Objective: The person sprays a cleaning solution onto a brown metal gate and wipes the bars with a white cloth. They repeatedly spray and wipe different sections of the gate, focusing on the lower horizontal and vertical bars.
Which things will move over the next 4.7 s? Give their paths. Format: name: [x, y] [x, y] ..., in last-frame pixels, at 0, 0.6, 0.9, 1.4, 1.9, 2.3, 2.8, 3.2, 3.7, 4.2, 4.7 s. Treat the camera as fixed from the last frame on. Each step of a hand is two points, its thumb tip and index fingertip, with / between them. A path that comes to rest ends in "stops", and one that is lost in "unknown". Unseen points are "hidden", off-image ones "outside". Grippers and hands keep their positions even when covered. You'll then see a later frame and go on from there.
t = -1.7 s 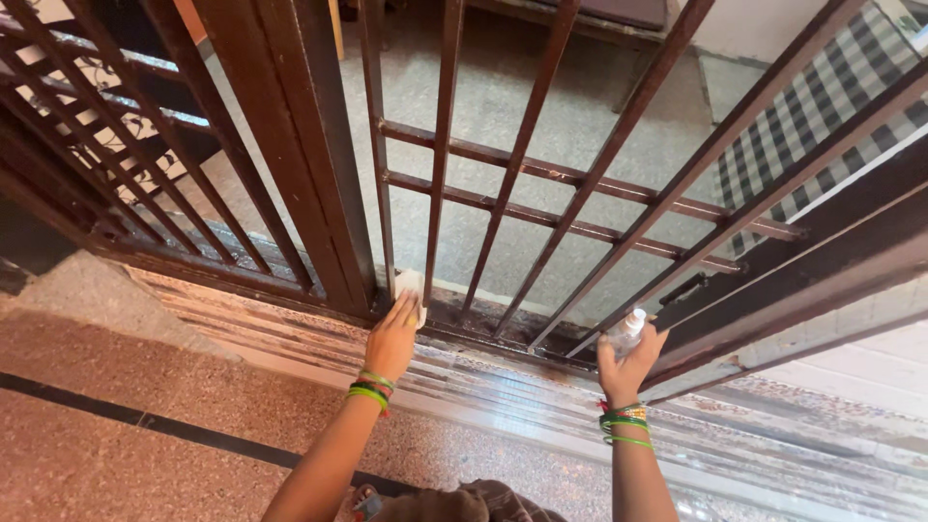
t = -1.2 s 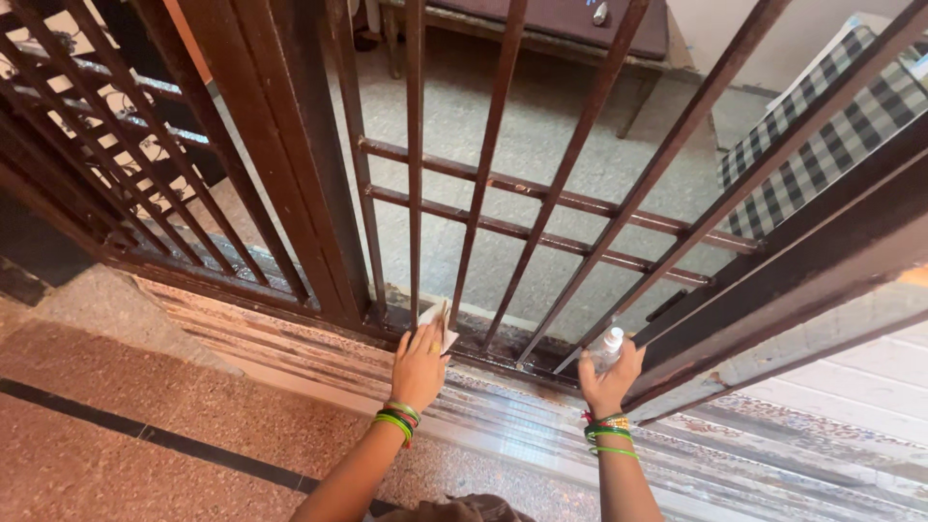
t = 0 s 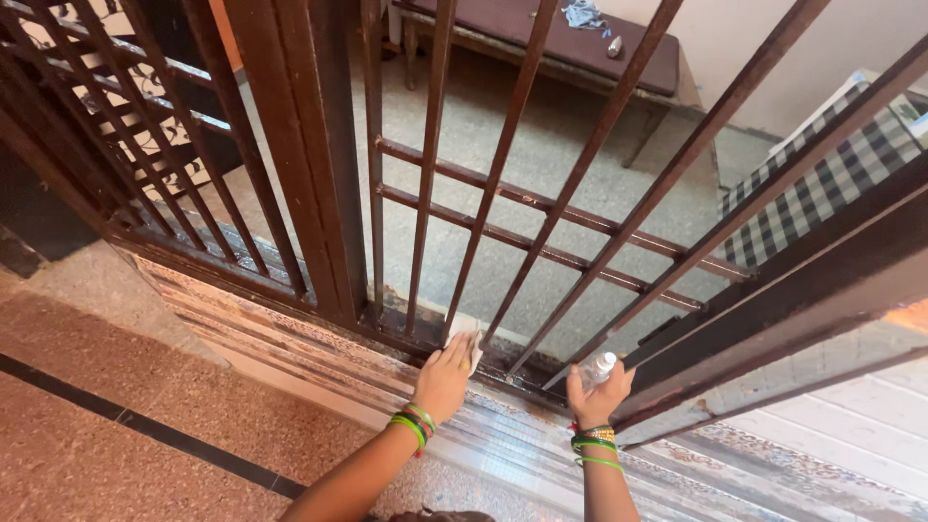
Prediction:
white cloth: [465, 339] [465, 337] [495, 374] [502, 365] [499, 373] [538, 380] [535, 376] [518, 399] [463, 373] [519, 358] [411, 318]
left hand: [459, 371]/[468, 342] [460, 366]/[467, 345] [479, 394]/[490, 375] [493, 395]/[500, 361] [486, 401]/[500, 376] [530, 405]/[541, 367] [527, 402]/[539, 368] [493, 410]/[515, 389] [461, 385]/[469, 359] [554, 406]/[538, 373] [443, 345]/[433, 312]

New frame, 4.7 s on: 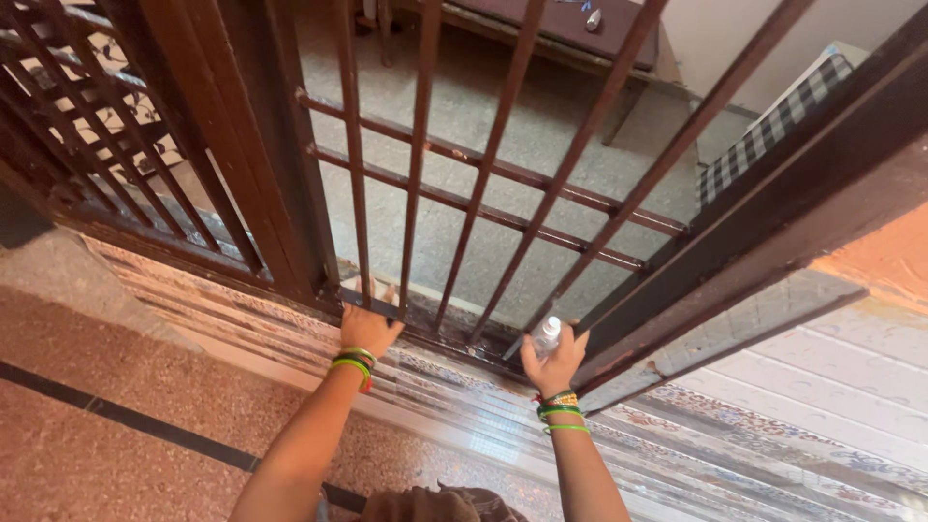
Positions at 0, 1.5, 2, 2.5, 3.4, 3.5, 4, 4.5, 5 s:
white cloth: [370, 291] [472, 337] [441, 325] [366, 290] [383, 294] [365, 285] [376, 311] [375, 289] [407, 307]
left hand: [403, 318]/[392, 285] [501, 394]/[489, 339] [470, 372]/[445, 349] [405, 322]/[379, 286] [408, 319]/[388, 284] [395, 316]/[370, 273] [404, 349]/[383, 316] [412, 328]/[390, 278] [426, 334]/[419, 291]

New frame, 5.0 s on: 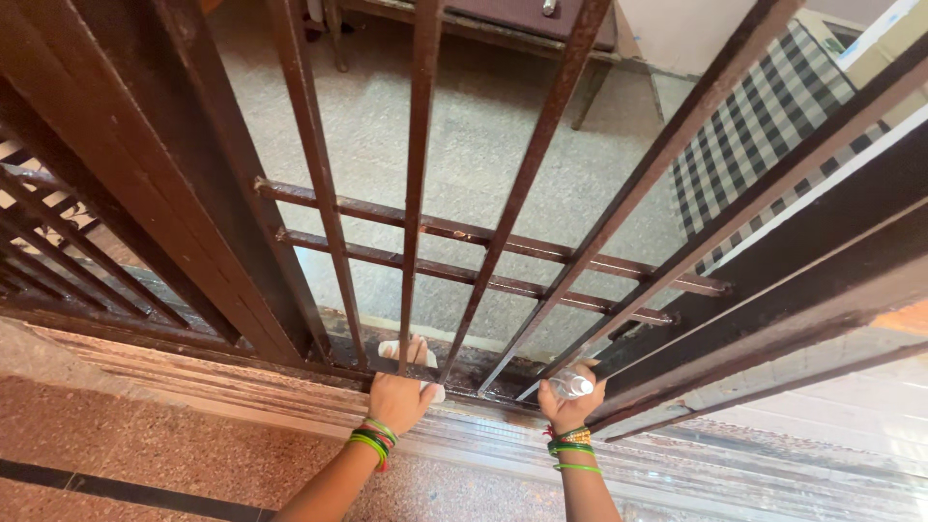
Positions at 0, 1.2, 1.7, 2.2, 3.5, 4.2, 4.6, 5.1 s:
white cloth: [410, 361] [423, 390] [445, 356] [404, 361] [342, 400] [303, 372] [305, 362] [308, 363]
left hand: [435, 387]/[422, 342] [427, 397]/[417, 381] [481, 369]/[472, 337] [433, 383]/[414, 345] [334, 405]/[348, 381] [320, 374]/[318, 350] [313, 371]/[313, 344] [303, 374]/[302, 349]

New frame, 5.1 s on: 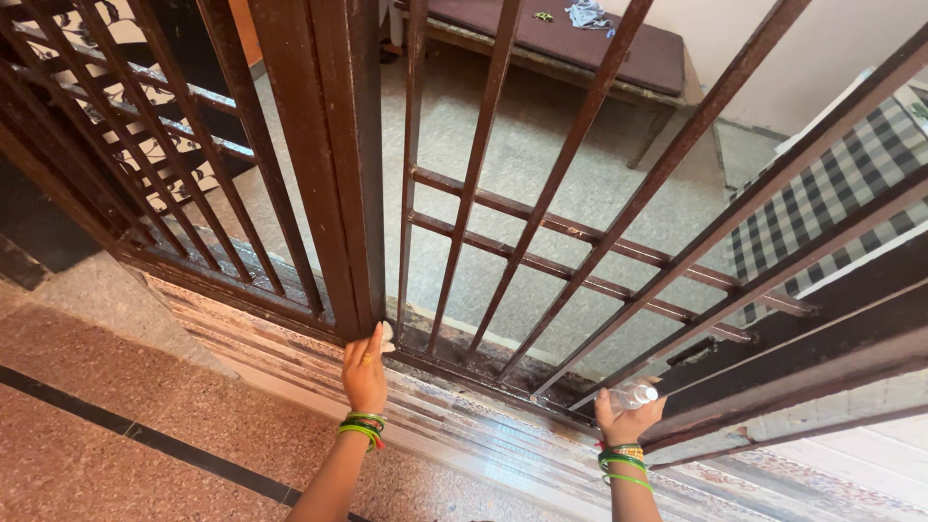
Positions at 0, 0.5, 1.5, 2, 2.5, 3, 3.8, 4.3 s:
white cloth: [383, 336] [385, 360] [383, 339] [381, 342] [381, 337] [383, 335] [382, 348] [413, 328]
left hand: [377, 346]/[381, 323] [369, 333]/[360, 344] [401, 374]/[390, 328] [387, 383]/[395, 352] [381, 383]/[391, 346] [401, 373]/[392, 325] [380, 372]/[381, 346] [417, 367]/[424, 336]

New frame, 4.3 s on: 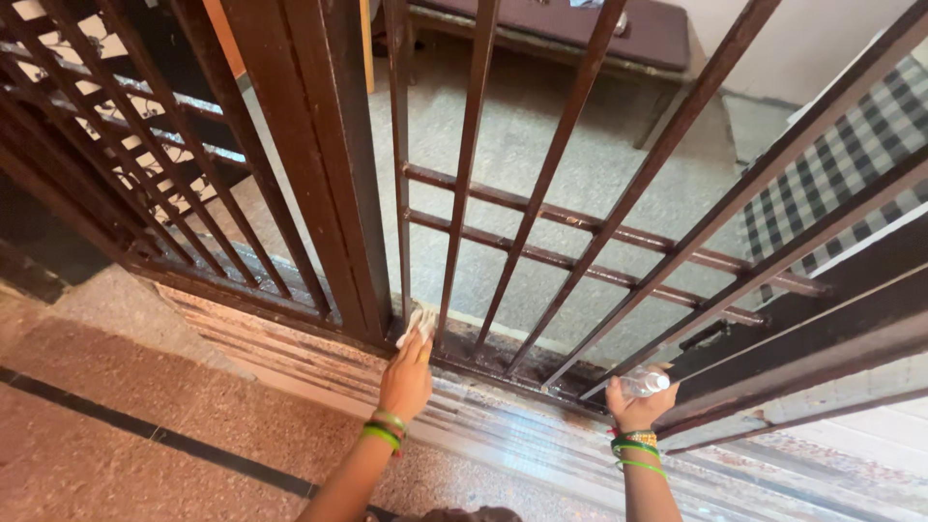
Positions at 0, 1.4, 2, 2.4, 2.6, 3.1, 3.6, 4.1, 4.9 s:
white cloth: [419, 325] [451, 349] [457, 335] [480, 368] [489, 361] [489, 356] [509, 372] [530, 369] [565, 372]
small clear spray bottle: [644, 383] [642, 378] [643, 377] [640, 376] [640, 375] [633, 372] stops
left hand: [425, 364]/[430, 333] [464, 393]/[461, 349] [469, 377]/[464, 336] [495, 400]/[485, 356] [501, 416]/[495, 369] [504, 407]/[495, 363] [535, 411]/[518, 371] [544, 416]/[541, 372] [571, 426]/[569, 380]

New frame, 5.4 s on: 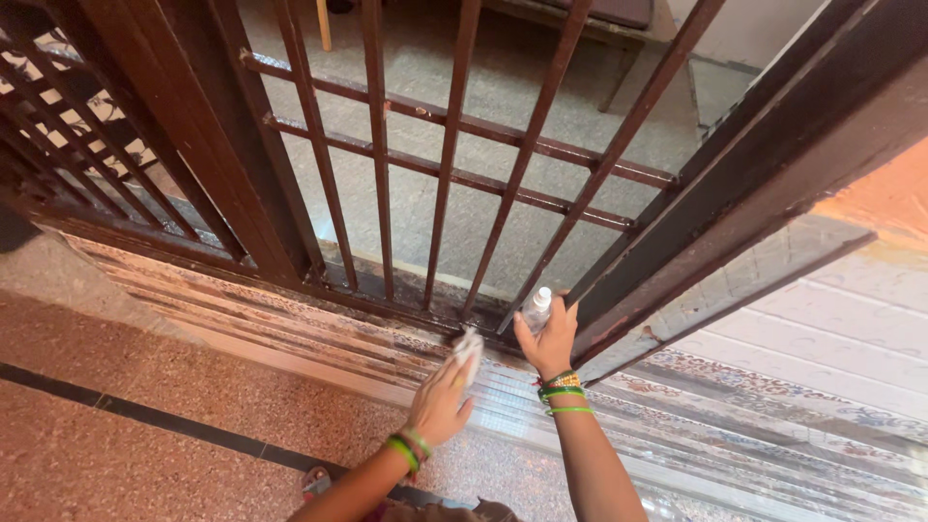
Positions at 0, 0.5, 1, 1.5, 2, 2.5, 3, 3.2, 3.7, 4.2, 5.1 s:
white cloth: [468, 354] [305, 223] [303, 180] [334, 178] [347, 239] [306, 267] [259, 131] [196, 141] [277, 161] [313, 261] hidden
small clear spray bottle: [536, 310] [544, 303] [550, 316] [549, 319] [547, 314] [546, 312] [552, 320] [550, 321] [554, 324] [551, 323] [377, 344]
left hand: [470, 398]/[465, 351] [341, 262]/[310, 224] [293, 206]/[282, 170] [336, 176]/[319, 162] [349, 238]/[341, 234] [301, 270]/[296, 268] [254, 137]/[241, 133] [196, 151]/[185, 151] [283, 171]/[275, 166] [317, 260]/[310, 257] [379, 369]/[388, 320]
right hand: [516, 313]/[543, 298] [517, 308]/[541, 296] [522, 312]/[553, 303] [520, 313]/[552, 304] [518, 309]/[554, 297] [519, 308]/[551, 298] [522, 314]/[556, 305] [523, 314]/[557, 304] [524, 317]/[555, 307] [519, 315]/[551, 305] [352, 363]/[374, 317]

